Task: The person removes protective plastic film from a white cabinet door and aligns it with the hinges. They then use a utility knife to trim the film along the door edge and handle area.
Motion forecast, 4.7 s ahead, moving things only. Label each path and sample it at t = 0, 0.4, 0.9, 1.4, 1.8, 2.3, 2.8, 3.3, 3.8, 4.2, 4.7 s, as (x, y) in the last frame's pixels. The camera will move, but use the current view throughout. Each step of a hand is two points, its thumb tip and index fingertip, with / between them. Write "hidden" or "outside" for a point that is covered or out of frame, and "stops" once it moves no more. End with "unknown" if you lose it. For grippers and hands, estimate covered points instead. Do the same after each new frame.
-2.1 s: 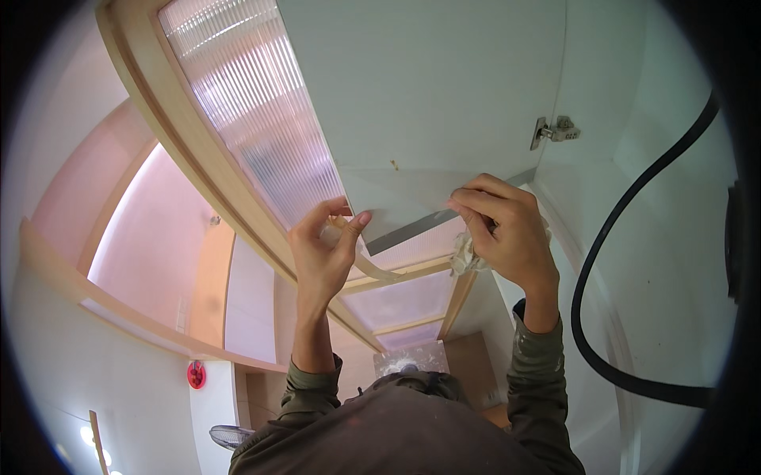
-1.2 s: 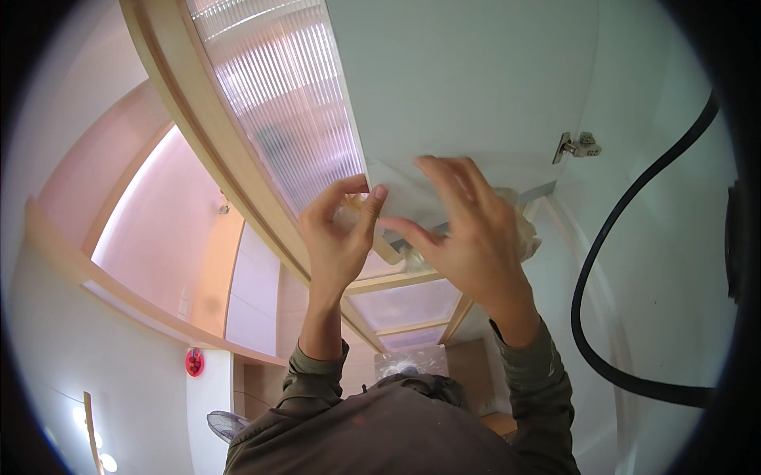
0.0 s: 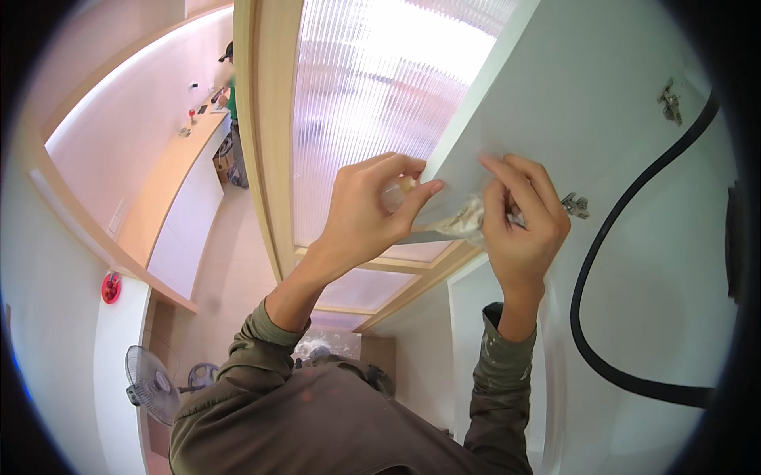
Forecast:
white cabinet door: (553, 107) (583, 93) (579, 86) (604, 83) (605, 85) (609, 94) (602, 100) (593, 106) (597, 114) (599, 114) (603, 108)
clear protective plastic film: (523, 137) (543, 131) (538, 129) (583, 81) (585, 76) (586, 84) (577, 108) (594, 105) (598, 105) (584, 102) (582, 94)
crumpled off-white rag: (473, 221) (471, 215) (501, 246) (514, 179) (509, 174) (514, 186) (567, 228) (584, 126) (591, 93) (604, 75) (615, 96)
wad of masking tape and film: (401, 192) (403, 196) (401, 191) (451, 85) (447, 88) (453, 90) (466, 93) (462, 94) (467, 96) (470, 102) (475, 103)
left hand: (437, 188)/(421, 172) (436, 191)/(424, 177) (436, 194)/(429, 168) (510, 111)/(483, 70) (504, 117)/(482, 69) (514, 133)/(488, 79) (515, 127)/(501, 71) (510, 127)/(496, 74) (524, 136)/(500, 82) (521, 136)/(503, 86) (526, 137)/(506, 85)
right hand: (504, 181)/(491, 159) (491, 174)/(498, 178) (519, 184)/(535, 168) (513, 101)/(556, 101) (517, 100)/(539, 111) (532, 103)/(545, 104) (578, 146)/(596, 134) (583, 31)/(613, 15) (600, 20)/(607, 13) (600, 6)/(609, 5) outside

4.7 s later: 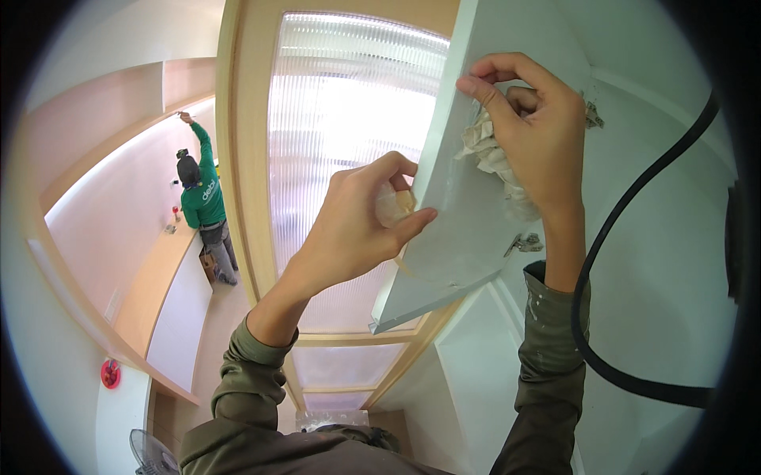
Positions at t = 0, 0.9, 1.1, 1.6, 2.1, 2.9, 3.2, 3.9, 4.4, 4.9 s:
white cabinet door: (493, 172) (501, 162) (500, 160) (504, 155) (500, 153) (491, 171) (497, 172) (486, 194) (488, 199) (483, 223)
clear protective plastic film: (470, 172) (497, 139) (496, 138) (501, 129) (500, 111) (483, 164) (493, 152) (490, 189) (485, 198) (486, 240)
crumpled off-white rag: (497, 160) (555, 115) (561, 122) (580, 90) (568, 108) (526, 204) (550, 218) (552, 240) (467, 303) (486, 341)
wad of masking tape and film: (396, 205) (396, 204) (392, 202) (394, 204) (396, 203) (393, 200) (391, 199) (388, 209) (383, 207) (377, 208)
left hand: (436, 219)/(417, 184) (430, 216)/(410, 184) (427, 214)/(409, 184) (429, 214)/(411, 185) (430, 215)/(409, 186) (427, 212)/(410, 181) (429, 210)/(408, 180) (427, 218)/(406, 190) (424, 217)/(407, 185) (419, 215)/(401, 184)
right hand: (467, 85)/(478, 77) (484, 13)/(497, 26) (521, 27)/(529, 44) outside (544, 10)/(546, 20) (470, 106)/(474, 53) (514, 114)/(509, 107) (529, 131)/(526, 124) (450, 232)/(459, 228) (481, 277)/(489, 256)

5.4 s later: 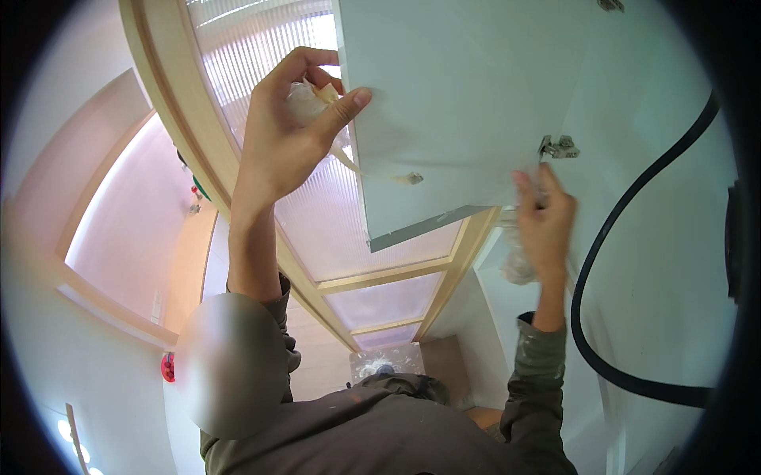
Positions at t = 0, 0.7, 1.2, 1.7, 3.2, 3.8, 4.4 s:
white cabinet door: (464, 83) (478, 39) (478, 24) (481, 39) (478, 58) (477, 80) (479, 38)
clear protective plastic film: (511, 142) (551, 81) (566, 58) (575, 98) (545, 88) (599, 167) (594, 109)
crumpled off-white rag: (518, 252) (699, 209) (682, 106) (683, 196) (660, 246) stops
wad of masking tape and film: (314, 102) (327, 87) (336, 109) (335, 118) (336, 227) (332, 200) (292, 126)
left hand: (369, 95)/(340, 68) (386, 79)/(340, 55) (366, 59)/(336, 56) (354, 62)/(329, 49) (379, 189)/(333, 162) (378, 181)/(345, 179) (370, 91)/(298, 23)
right hand: (516, 172)/(527, 177) (588, 23)/(617, 17) outside (651, 70)/(643, 94) (534, 88)/(540, 108) (641, 122)/(638, 143) unknown

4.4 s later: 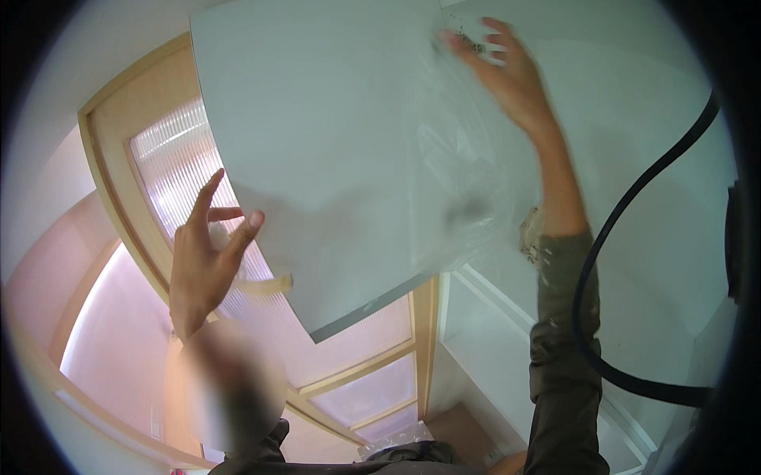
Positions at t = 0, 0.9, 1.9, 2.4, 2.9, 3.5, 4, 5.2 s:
clear protective plastic film: (458, 154) (470, 156) (476, 174) (470, 176) (460, 176) (459, 185) stops
wad of masking tape and film: (226, 243) (243, 232) stops
left hand: (265, 213)/(221, 172) (262, 188)/(246, 196) (263, 188)/(249, 193) (262, 188)/(252, 190) (265, 188)/(253, 196) (264, 185)/(251, 195) stops
right hand: (451, 41)/(487, 23) (467, 23)/(487, 37) (458, 60)/(466, 31) (456, 69)/(461, 70) (457, 60)/(459, 53) (475, 66)/(497, 59) (464, 91)/(475, 103) (454, 75)/(461, 64)

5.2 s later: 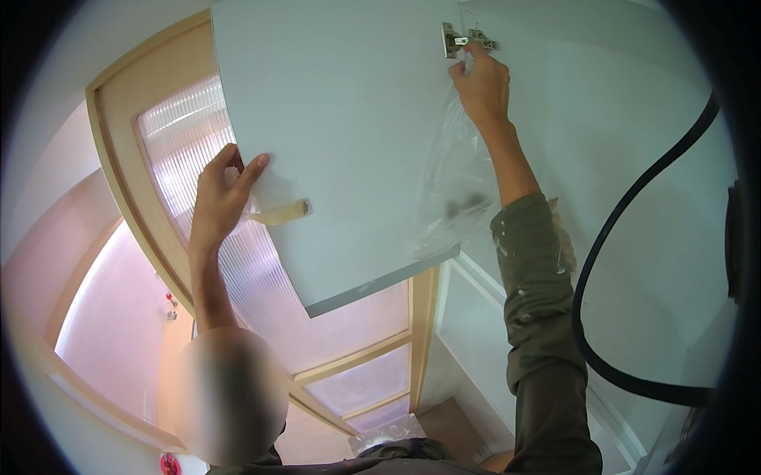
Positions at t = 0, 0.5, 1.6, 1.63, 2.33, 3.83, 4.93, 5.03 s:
white cabinet door: (345, 133) (347, 139) (352, 152) (351, 151) (349, 146) (353, 136) (370, 140) (369, 136)
clear protective plastic film: (455, 172) (457, 176) (459, 178) (458, 177) (453, 172) (455, 216) (438, 277) (447, 272)
left hand: (266, 156)/(253, 169) (267, 154)/(254, 165) (268, 153)/(256, 162) (267, 154)/(256, 163) (265, 153)/(252, 168) (258, 152)/(248, 166) (249, 144)/(245, 143) (249, 143)/(245, 145)
right hand: (458, 64)/(465, 53) (462, 72)/(458, 60) (475, 64)/(473, 62) (475, 63)/(473, 60) (456, 54)/(465, 49) (517, 178)/(514, 167) (468, 294)/(476, 289) (474, 269)/(486, 269)

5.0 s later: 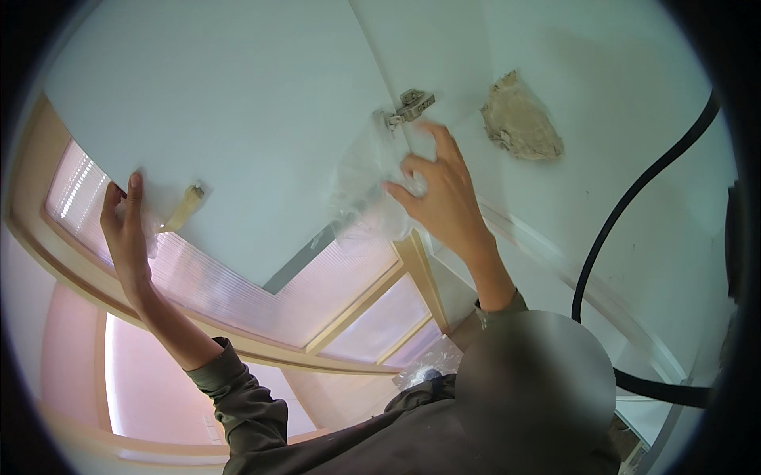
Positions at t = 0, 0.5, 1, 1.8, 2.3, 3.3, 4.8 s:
white cabinet door: (238, 101) (230, 102) (236, 107) (238, 126) (260, 156) (272, 172) (248, 157)
clear protective plastic film: (371, 184) (369, 173) (379, 198) (419, 190) (435, 172) (440, 151) (393, 174)
left hand: (134, 174)/(138, 178) (135, 176)/(140, 181) (133, 176)/(138, 180) (137, 171)/(141, 175) (140, 172)/(139, 172) (140, 170)/(137, 160) (140, 170)/(135, 170)
right hand: (399, 168)/(411, 162) (397, 137)/(405, 143) (381, 169)/(402, 150) (395, 150)/(399, 144) (416, 138)/(413, 124) (405, 137)/(407, 128) (377, 134)/(383, 125)

